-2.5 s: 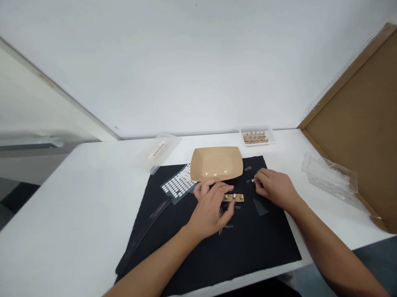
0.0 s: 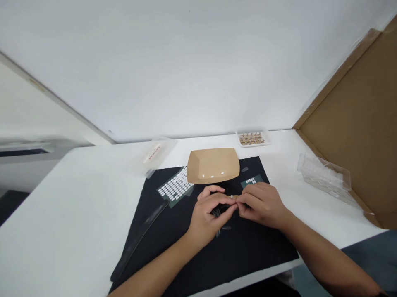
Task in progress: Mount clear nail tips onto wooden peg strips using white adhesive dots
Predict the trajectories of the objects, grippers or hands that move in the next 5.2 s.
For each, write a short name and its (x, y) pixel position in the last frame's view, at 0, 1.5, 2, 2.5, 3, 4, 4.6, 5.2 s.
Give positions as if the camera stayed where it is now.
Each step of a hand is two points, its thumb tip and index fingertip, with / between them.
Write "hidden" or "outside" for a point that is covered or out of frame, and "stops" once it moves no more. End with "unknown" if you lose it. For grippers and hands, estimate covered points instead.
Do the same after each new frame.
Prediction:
left hand: (234, 205)/(234, 204) (233, 207)/(235, 205) (237, 202)/(235, 195) (236, 201)/(236, 195) (236, 201)/(237, 196) (236, 198)/(237, 200) (235, 198)/(237, 199) (235, 198)/(234, 196)

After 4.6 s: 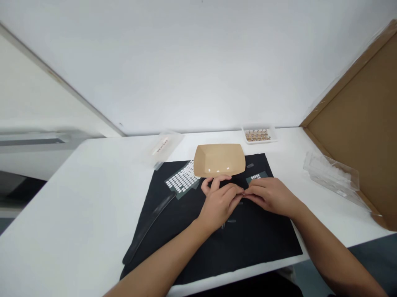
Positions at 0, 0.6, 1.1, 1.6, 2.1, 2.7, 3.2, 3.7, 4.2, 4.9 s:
left hand: (241, 193)/(242, 193) (241, 192)/(240, 191) (237, 194)/(233, 187) (231, 194)/(228, 190) (229, 195)/(228, 192) stops

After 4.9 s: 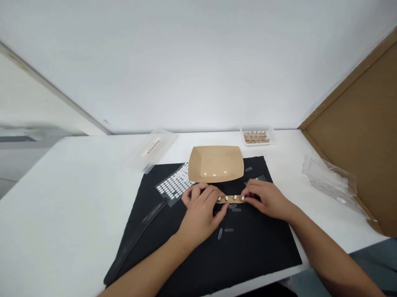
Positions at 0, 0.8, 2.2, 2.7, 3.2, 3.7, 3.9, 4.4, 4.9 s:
small peg with clear nail tip: hidden hidden hidden hidden hidden hidden (249, 134) (258, 124) (224, 164)
left hand: (224, 202)/(224, 199) (224, 203)/(223, 199) (212, 206)/(211, 191) (212, 212)/(213, 195) (212, 217)/(215, 197) (213, 218)/(215, 197) (214, 217)/(215, 196) (217, 209)/(216, 195) (214, 195)/(211, 178)
right hand: (245, 198)/(242, 199) (247, 207)/(246, 199) (246, 139)/(246, 136) (246, 140)/(246, 137) (245, 141)/(246, 139) (245, 139)/(248, 138) (248, 136)/(251, 135) (257, 125)/(258, 127) (227, 167)/(227, 164)

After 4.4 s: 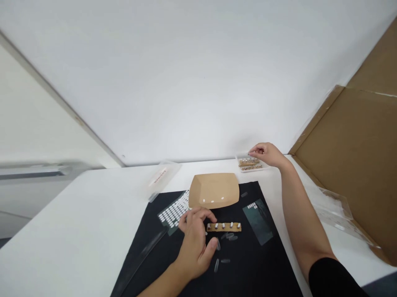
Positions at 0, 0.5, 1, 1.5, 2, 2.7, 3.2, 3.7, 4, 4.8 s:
small peg with clear nail tip: (250, 153) (222, 190) (211, 210) (212, 210) (209, 206) (212, 213) (214, 218) (213, 231) (223, 239) (238, 250)
wooden peg strip with clear nail tips: (249, 163) (249, 163) (249, 163) (249, 163) hidden hidden (229, 170) (244, 251) (240, 274) (243, 280)
left hand: (214, 235)/(214, 221) (212, 220)/(210, 203) (209, 215)/(211, 209) (212, 216)/(214, 212) (209, 210)/(207, 207) (212, 214)/(212, 212) (212, 218)/(214, 216) (210, 230)/(211, 231) (221, 233)/(224, 236) (235, 250)/(240, 248)
right hand: (249, 154)/(251, 155) (223, 193)/(224, 190) (215, 212)/(216, 210) (214, 212)/(217, 210) (238, 170)/(237, 165) (244, 163)/(243, 165) (244, 170)/(237, 173) (267, 247)/(261, 256) (262, 268)/(256, 276) (270, 259)/(263, 248)

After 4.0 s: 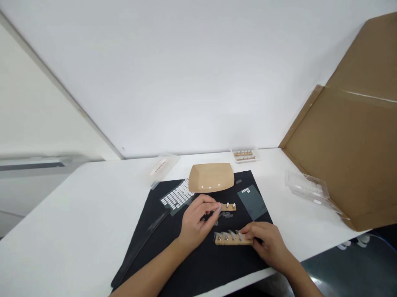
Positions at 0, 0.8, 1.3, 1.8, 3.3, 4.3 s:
small peg with clear nail tip: (219, 210) (231, 219) (236, 225) (237, 227) (252, 240) (252, 239)
left hand: (218, 207)/(219, 208) (230, 220)/(233, 218) (232, 226)/(234, 225) (233, 230)/(236, 228) (238, 244)/(236, 235) (238, 243)/(236, 234)
right hand: (252, 237)/(247, 242) (258, 227)/(253, 219) (233, 232)/(235, 218) (236, 232)/(236, 220) (252, 247)/(250, 234) (253, 246)/(249, 223)

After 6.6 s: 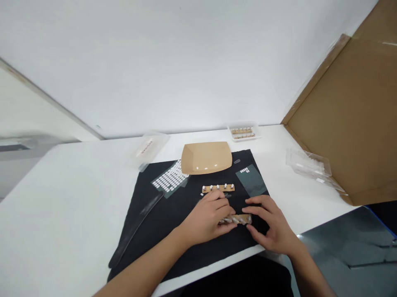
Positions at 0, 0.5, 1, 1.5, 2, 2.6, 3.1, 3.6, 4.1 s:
right hand: (251, 226)/(244, 210) (245, 225)/(237, 212) (247, 226)/(240, 211) (249, 223)/(245, 205) (250, 223)/(248, 213) (251, 224)/(246, 215) (246, 227)/(237, 213) (243, 225)/(235, 215) (241, 224)/(235, 215)

